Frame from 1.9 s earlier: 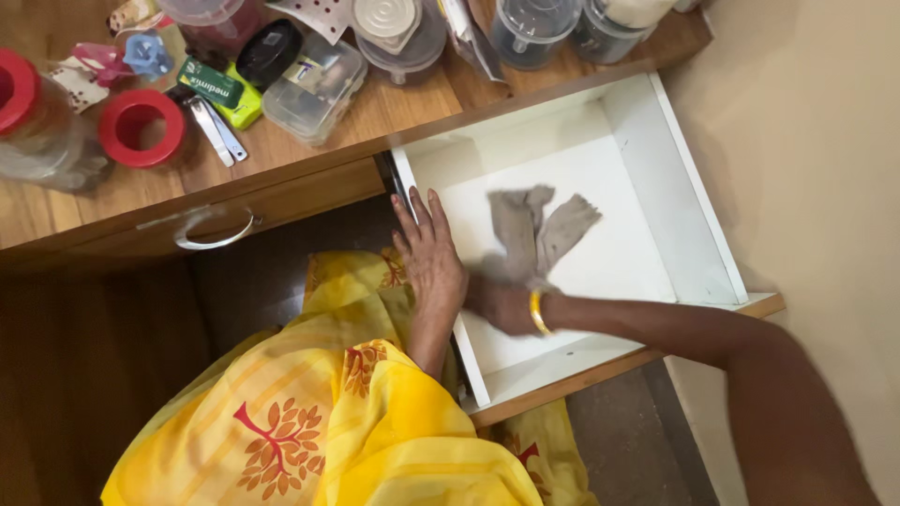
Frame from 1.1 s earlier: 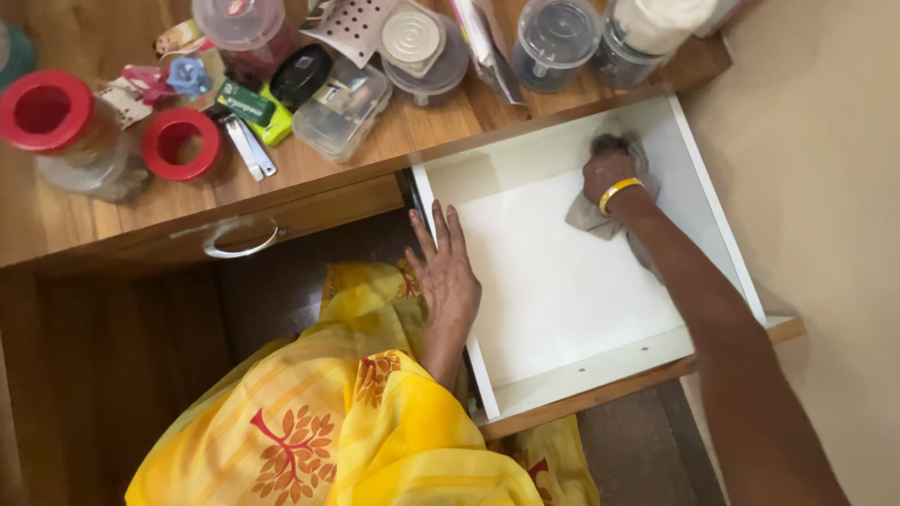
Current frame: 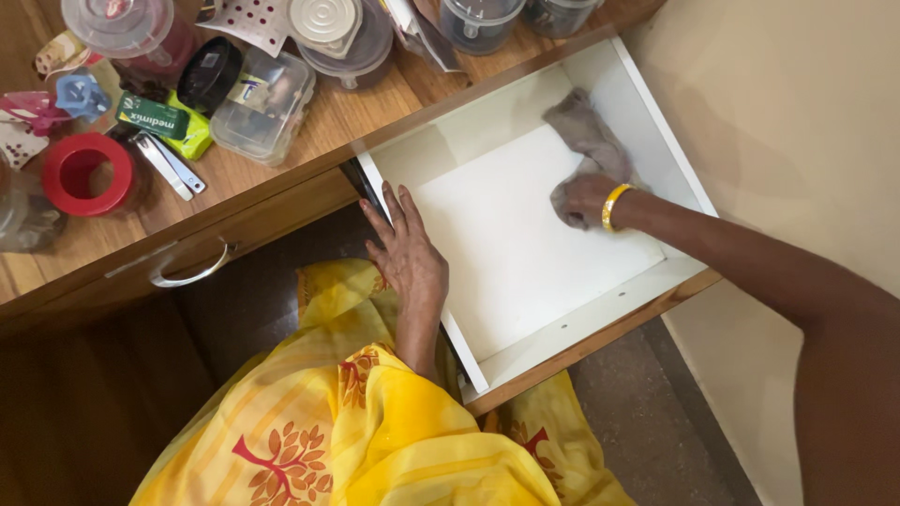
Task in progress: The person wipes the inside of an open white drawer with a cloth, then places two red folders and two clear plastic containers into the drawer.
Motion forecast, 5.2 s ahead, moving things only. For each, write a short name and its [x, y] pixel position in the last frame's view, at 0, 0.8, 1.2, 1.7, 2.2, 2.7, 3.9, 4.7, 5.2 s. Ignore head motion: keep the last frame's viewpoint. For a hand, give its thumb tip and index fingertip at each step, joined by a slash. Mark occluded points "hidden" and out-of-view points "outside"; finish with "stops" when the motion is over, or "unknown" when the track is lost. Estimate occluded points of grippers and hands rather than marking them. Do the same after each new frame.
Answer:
grey cloth: [591, 148] [542, 238] [550, 215] [514, 227] [541, 189] [561, 219] [500, 237] [513, 199] [466, 194]
left hand: [416, 251]/[399, 185] [414, 251]/[400, 186] [414, 247]/[401, 182] [426, 235]/[420, 190] [426, 240]/[424, 188] [418, 245]/[416, 185] [420, 238]/[414, 184] [419, 235]/[420, 183] [423, 226]/[420, 183]
right hand: [575, 220]/[578, 224] [460, 274]/[449, 272] [490, 184]/[477, 172] [481, 145]/[473, 121] [550, 105]/[553, 102] [602, 210]/[608, 210] [547, 186]/[545, 175] [519, 122]/[516, 103] [402, 217]/[399, 189]

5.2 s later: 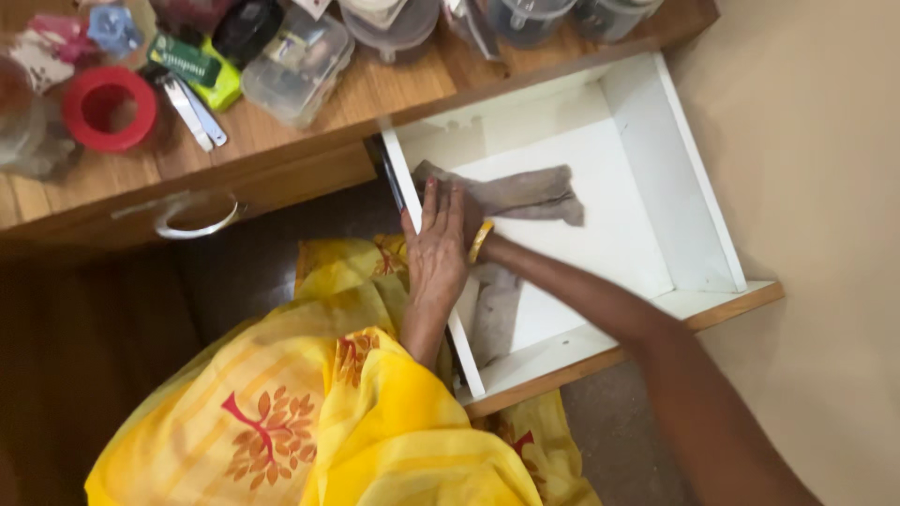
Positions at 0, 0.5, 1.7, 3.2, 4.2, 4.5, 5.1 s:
grey cloth: [495, 204] [522, 266] [564, 243] [597, 275] [619, 254] [610, 248] [653, 232]
left hand: [451, 230]/[455, 186] [445, 235]/[448, 184] [444, 232]/[453, 179] [433, 227]/[441, 174] stops
right hand: [427, 217]/[429, 189] [492, 344]/[481, 346] [479, 249]/[470, 244] [531, 335]/[516, 337] [587, 299]/[624, 303] [553, 313]/[578, 317] [620, 304]/[597, 254]

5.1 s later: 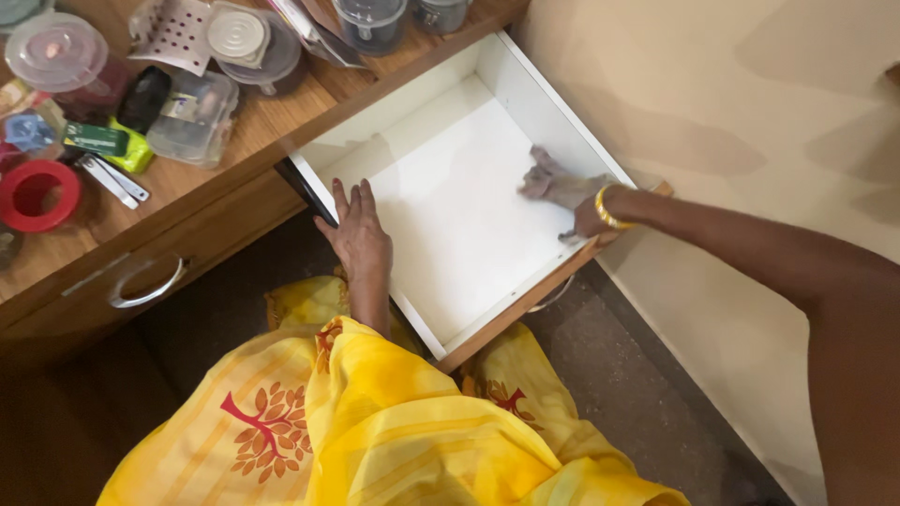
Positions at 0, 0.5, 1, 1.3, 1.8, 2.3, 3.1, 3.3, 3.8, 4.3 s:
grey cloth: [565, 188] [485, 296] [589, 189] [505, 275] [566, 229] [454, 296] [394, 238] [394, 250] [391, 231] [404, 243]
left hand: [365, 231]/[360, 184] [363, 230]/[358, 185] [384, 246]/[369, 196] [478, 261]/[465, 233] [445, 255]/[432, 234] [353, 307]/[355, 272] [408, 296]/[355, 284] [410, 298]/[355, 288] [401, 296]/[363, 286] [391, 258]/[343, 255]
right hand: [557, 259]/[526, 222] [495, 344]/[472, 351] [571, 256]/[552, 241] [482, 333]/[475, 325] [549, 271]/[532, 265] [465, 314]/[435, 316] [343, 203]/[341, 204] [385, 274]/[385, 278] [340, 190]/[335, 185] [358, 196]/[347, 184]

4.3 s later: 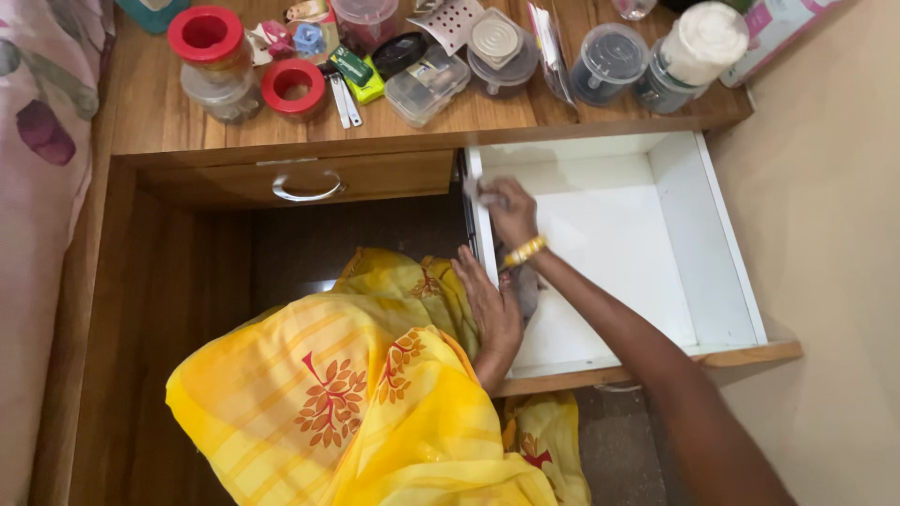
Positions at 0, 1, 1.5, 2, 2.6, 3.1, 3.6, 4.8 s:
grey cloth: [512, 261] [513, 297] [581, 313] [582, 266] [581, 265] [609, 284] [609, 285] [613, 293]
left hand: [508, 270]/[463, 248] [486, 251]/[465, 210] [493, 255]/[461, 206] [478, 245]/[468, 192] [481, 244]/[474, 191] [481, 249]/[473, 192] [480, 249]/[473, 195] [476, 242]/[491, 193]
right hand: [490, 203]/[487, 190] [478, 191]/[475, 183] [611, 220]/[606, 214] [511, 217]/[497, 206] [514, 213]/[507, 205] [587, 192]/[583, 187] [592, 183]/[589, 180] [624, 191]/[625, 171]

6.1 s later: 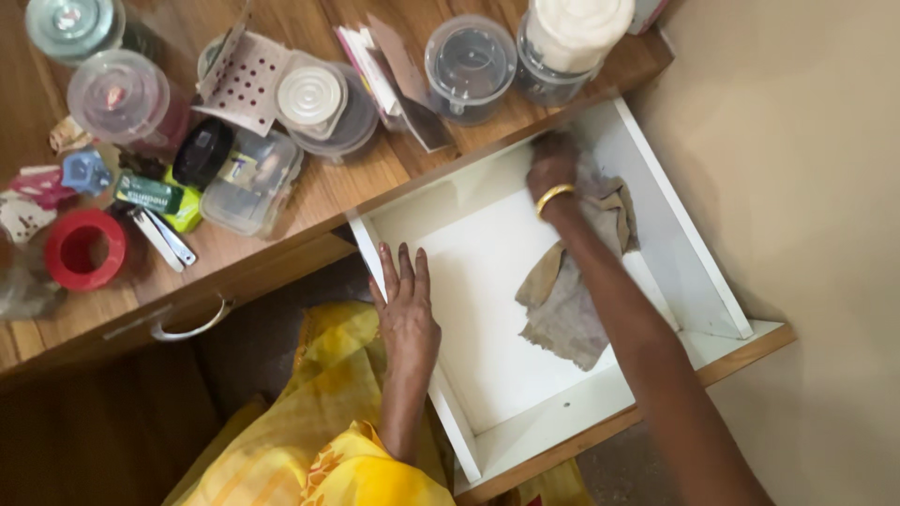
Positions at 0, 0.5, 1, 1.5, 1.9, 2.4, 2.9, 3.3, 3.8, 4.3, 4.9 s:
grey cloth: [574, 288] [584, 291] [566, 263] [589, 311] [588, 311] [583, 305] [583, 308] [584, 308] [580, 308] [582, 313] [573, 300]
right hand: [536, 160]/[539, 145] [562, 155]/[557, 146] [478, 199]/[472, 189] [582, 201]/[582, 187] [590, 208]/[591, 196] [580, 189]/[580, 178] [581, 202]/[581, 194] [583, 202]/[584, 193] [576, 196]/[577, 188] [583, 201]/[583, 192] [560, 178]/[559, 156]

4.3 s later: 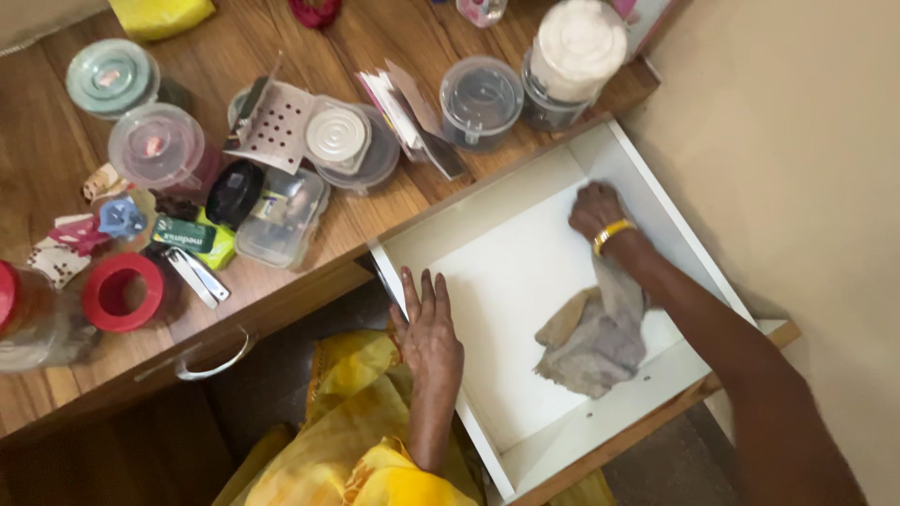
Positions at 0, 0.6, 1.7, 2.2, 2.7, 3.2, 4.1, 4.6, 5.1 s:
grey cloth: [599, 323] [589, 310] [573, 293] [522, 282] [560, 305] [609, 278] [586, 261] [541, 261] [580, 239]
left hand: [432, 326]/[437, 276] [430, 325]/[437, 275] [432, 326]/[432, 266] [442, 320]/[437, 265] [434, 325]/[437, 265] [432, 322]/[436, 263] [428, 327]/[418, 261] [433, 325]/[418, 262] [444, 312]/[443, 263]
right hand: [590, 214]/[590, 206] [567, 194]/[564, 173] [498, 206]/[488, 189] [422, 280]/[409, 262] [483, 366]/[464, 363] [522, 271]/[499, 251] [493, 222]/[478, 202] [430, 309]/[416, 288] [491, 239]/[480, 222]

